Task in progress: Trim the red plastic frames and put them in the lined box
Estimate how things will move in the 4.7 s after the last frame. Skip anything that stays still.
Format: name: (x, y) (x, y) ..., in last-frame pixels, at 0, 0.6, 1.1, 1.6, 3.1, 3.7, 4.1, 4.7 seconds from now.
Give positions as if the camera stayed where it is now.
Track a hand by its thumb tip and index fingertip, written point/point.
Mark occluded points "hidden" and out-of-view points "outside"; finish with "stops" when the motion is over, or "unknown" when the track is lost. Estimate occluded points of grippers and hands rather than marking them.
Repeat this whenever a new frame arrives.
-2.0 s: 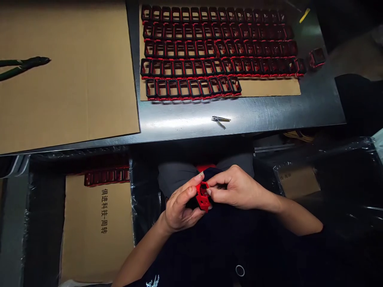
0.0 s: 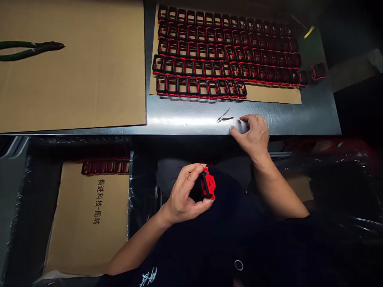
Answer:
metal nail clipper: (224, 118) (228, 115) (231, 188) (230, 190) (236, 123) stops
red and black plastic frame: (207, 184) (207, 181) (214, 180) (212, 183) (179, 182) (185, 180) (187, 177) (165, 182)
left hand: (210, 193)/(206, 164) (208, 189)/(204, 162) (219, 200)/(215, 168) (220, 202)/(212, 169) (201, 201)/(177, 166) (201, 199)/(186, 165) (197, 196)/(183, 161) (175, 200)/(166, 163)
right hand: (234, 125)/(238, 118) (227, 122)/(230, 114) (229, 200)/(226, 198) (227, 200)/(224, 200) (210, 177)/(207, 177) (198, 191)/(202, 187) (196, 190)/(200, 187) (197, 184)/(198, 182)

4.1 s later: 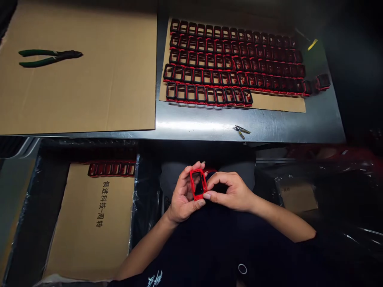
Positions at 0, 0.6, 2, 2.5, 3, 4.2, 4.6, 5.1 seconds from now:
red and black plastic frame: (198, 183) (184, 184) hidden hidden hidden (104, 168) stops
red and black plastic frame: (307, 88) (307, 88) (307, 88) (310, 86) (281, 129) (222, 178) (218, 177) (221, 181)
red and black plastic frame: (299, 86) (299, 86) (299, 86) (299, 86) (288, 133) (207, 183) (204, 182) (208, 186)
left hand: (204, 203)/(191, 167) (183, 206)/(174, 168) unknown
right hand: (204, 196)/(208, 193) (204, 190)/(205, 188) (270, 138)/(264, 140) (294, 101)/(299, 87) (269, 137)/(268, 138) (216, 199)/(215, 163) (230, 206)/(221, 192) (225, 194)/(223, 194)

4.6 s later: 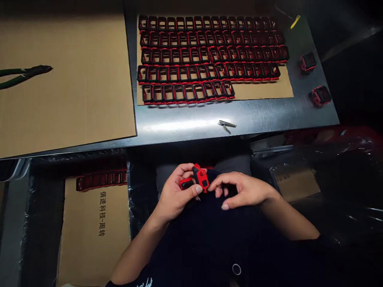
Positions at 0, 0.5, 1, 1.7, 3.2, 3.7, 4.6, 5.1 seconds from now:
red and black plastic frame: (201, 178) (204, 181) (204, 180) (205, 181) (209, 184) (209, 185) (212, 189) (210, 186)
red and black plastic frame: (187, 184) (190, 189) (190, 188) (190, 190) (193, 191) (193, 191) (195, 194) (193, 191)
left hand: (205, 185)/(196, 168) (208, 189)/(199, 172) (206, 187)/(198, 171) (207, 190)/(199, 175) (209, 192)/(201, 175) (210, 194)/(201, 177) (212, 197)/(207, 181) (210, 195)/(203, 178)
right hand: (217, 205)/(209, 191) (211, 193)/(211, 193) (211, 185)/(210, 187) (215, 190)/(217, 198) (212, 192)/(213, 191) (211, 197)/(215, 193) (214, 197)/(215, 199) (213, 182)/(216, 187)

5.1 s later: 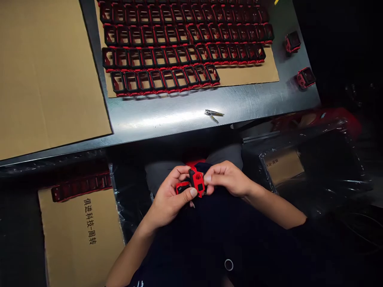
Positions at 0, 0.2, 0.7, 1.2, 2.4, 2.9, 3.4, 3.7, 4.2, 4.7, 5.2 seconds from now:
red and black plastic frame: (197, 181) (198, 183) (193, 183) (192, 181) (194, 178) (192, 176) (189, 176) (189, 178) (189, 180) (192, 183) (195, 185)
red and black plastic frame: (183, 188) (182, 190) (179, 197) (178, 190) (181, 189) (176, 184) (177, 188) (177, 188) (177, 190) (179, 194) (181, 194)
left hand: (200, 190)/(193, 173) (202, 190)/(195, 174) (192, 190)/(188, 172) (194, 191)/(186, 172) (194, 188)/(190, 171) (188, 183)/(188, 168) (198, 193)/(184, 162) (198, 192)/(183, 162) (196, 189)/(168, 163) (193, 187)/(162, 200) (200, 196)/(162, 177)
right hand: (204, 176)/(208, 180) (212, 159)/(217, 171) (199, 174)/(191, 180) (197, 162)/(189, 179) (199, 168)/(192, 181) (194, 189)/(193, 186) (192, 193)/(191, 190) (194, 190)/(193, 191) (197, 186)/(192, 175) (194, 193)/(194, 183) (200, 180)/(197, 173)

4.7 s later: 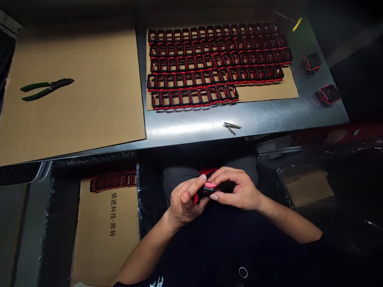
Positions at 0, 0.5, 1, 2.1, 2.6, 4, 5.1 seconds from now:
red and black plastic frame: (209, 188) (212, 190) (210, 185) (208, 196) (208, 198) (209, 199) (204, 196)
left hand: (208, 193)/(185, 198) (215, 202)/(186, 178) (216, 199)/(183, 163) (211, 200)/(206, 180) (212, 202)/(204, 182) (213, 206)/(206, 184) (212, 206)/(197, 176)
right hand: (211, 198)/(211, 188) (217, 186)/(213, 180) (215, 184)/(208, 182) (211, 192)/(208, 193) (212, 197)/(206, 196) (210, 196)/(209, 200) (217, 186)/(220, 192)

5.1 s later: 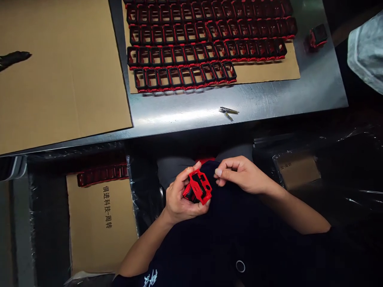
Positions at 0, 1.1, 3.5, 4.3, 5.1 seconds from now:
red and black plastic frame: (200, 186) (197, 177) (173, 166) hidden hidden
red and black plastic frame: (189, 192) (191, 186) (209, 158) hidden hidden
left hand: (208, 195)/(193, 166) (206, 196)/(190, 162) (162, 149)/(161, 149) unknown
right hand: (214, 175)/(217, 181) (202, 195)/(197, 180) (191, 168)/(183, 136) unknown

